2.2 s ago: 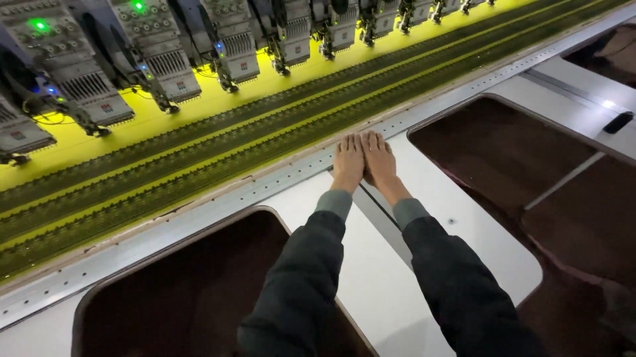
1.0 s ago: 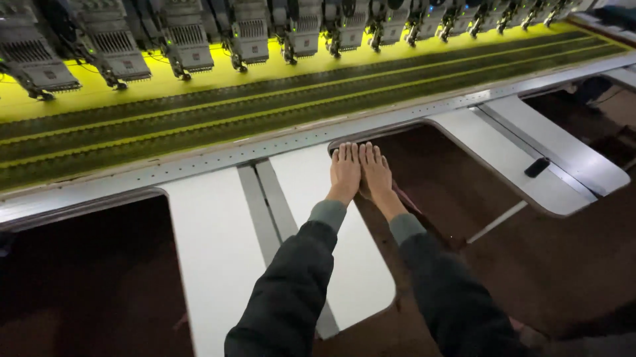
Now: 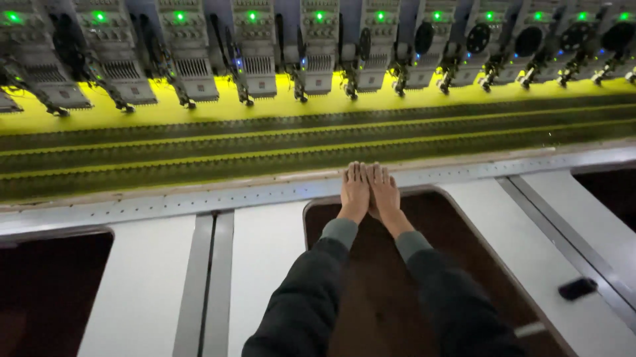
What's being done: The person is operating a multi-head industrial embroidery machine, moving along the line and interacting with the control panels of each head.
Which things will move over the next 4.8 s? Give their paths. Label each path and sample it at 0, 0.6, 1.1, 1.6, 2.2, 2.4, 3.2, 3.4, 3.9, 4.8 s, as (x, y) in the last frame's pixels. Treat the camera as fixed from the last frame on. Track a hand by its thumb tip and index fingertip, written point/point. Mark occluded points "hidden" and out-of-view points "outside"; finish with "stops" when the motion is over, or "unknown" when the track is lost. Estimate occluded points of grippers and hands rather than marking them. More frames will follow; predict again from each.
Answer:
white thread tension knob: (335, 24) (335, 24) (335, 24) (335, 24) (335, 24) (335, 24) (325, 22) (323, 21) (318, 20) (318, 23)
left hand: (366, 188)/(365, 165) (348, 163)/(345, 146) (343, 130)/(345, 110) (340, 105)/(338, 94) (324, 66)/(324, 55) (317, 54)/(318, 46) (315, 28)/(314, 17) stops
right hand: (377, 193)/(367, 167) (352, 170)/(347, 145) (368, 126)/(352, 112) (348, 116)/(342, 98) (324, 84)/(323, 62) (321, 67)/(321, 50) (314, 41)/(315, 37) stops

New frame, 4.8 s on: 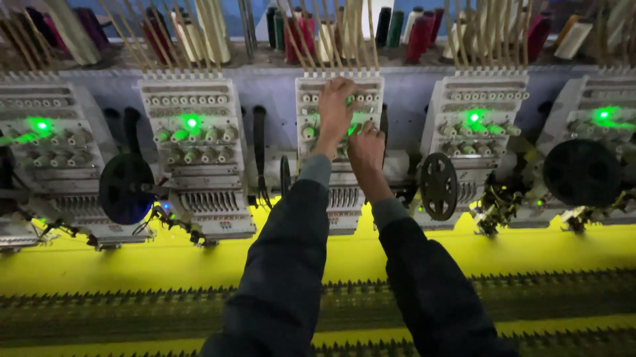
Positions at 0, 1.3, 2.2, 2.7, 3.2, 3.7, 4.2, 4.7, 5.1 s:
right hand: (363, 131)/(361, 128) (353, 138)/(360, 143) (361, 141)/(361, 129) (363, 148)/(362, 142) (362, 147)/(362, 132) (355, 150)/(363, 128) (361, 152)/(361, 146) (355, 142)/(356, 127) (357, 149)/(358, 143)

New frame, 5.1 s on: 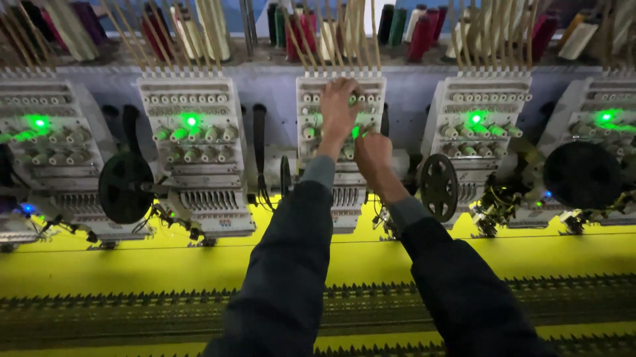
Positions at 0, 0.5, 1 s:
right hand: (361, 148)/(362, 142) (363, 138)/(361, 125) (364, 144)/(365, 126)

